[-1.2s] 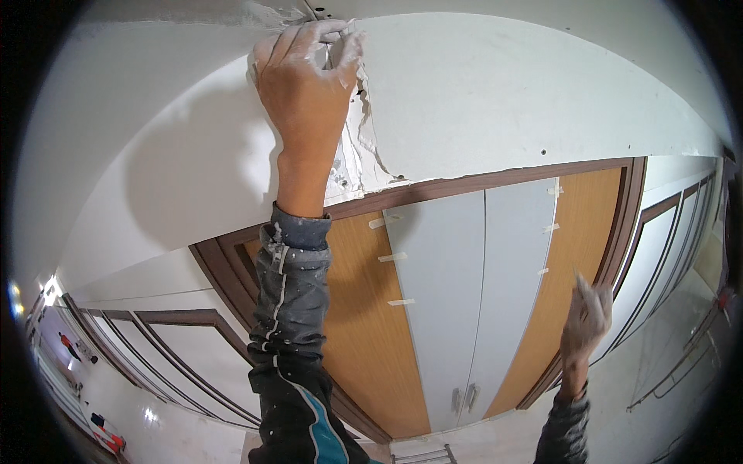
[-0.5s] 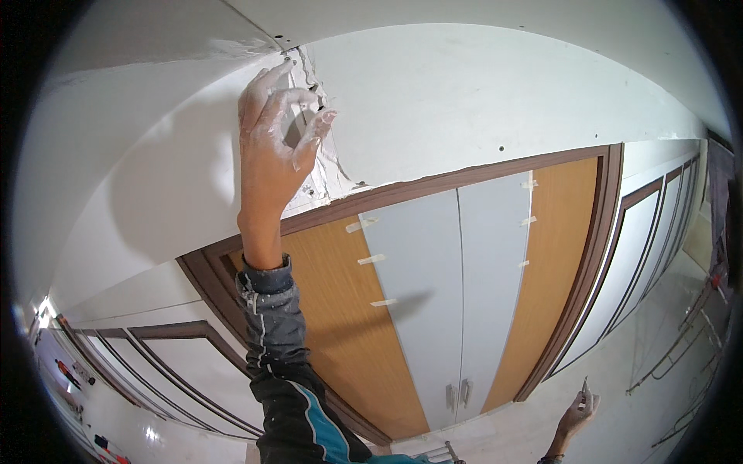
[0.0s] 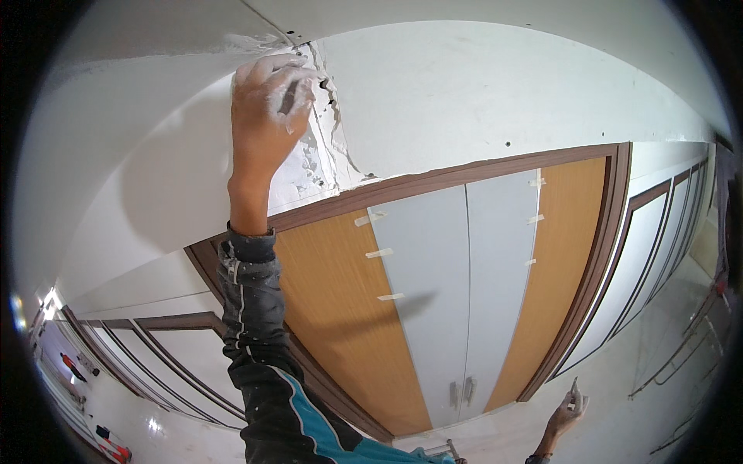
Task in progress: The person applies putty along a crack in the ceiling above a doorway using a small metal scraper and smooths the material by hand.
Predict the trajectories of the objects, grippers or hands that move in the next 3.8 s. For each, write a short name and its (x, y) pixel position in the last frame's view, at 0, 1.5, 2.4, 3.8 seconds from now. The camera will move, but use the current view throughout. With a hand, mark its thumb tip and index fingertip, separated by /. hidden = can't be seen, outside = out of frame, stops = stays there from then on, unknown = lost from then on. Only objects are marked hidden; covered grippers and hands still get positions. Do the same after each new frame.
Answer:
small metal scraper: (574, 387) (584, 406) (586, 427) (573, 413)
left hand: (306, 83)/(316, 58) (323, 72)/(312, 69) (320, 80)/(307, 79) (387, 160)/(360, 118)
right hand: (570, 396)/(574, 387) (579, 412)/(585, 405) (580, 432)/(589, 424) (572, 417)/(578, 408)

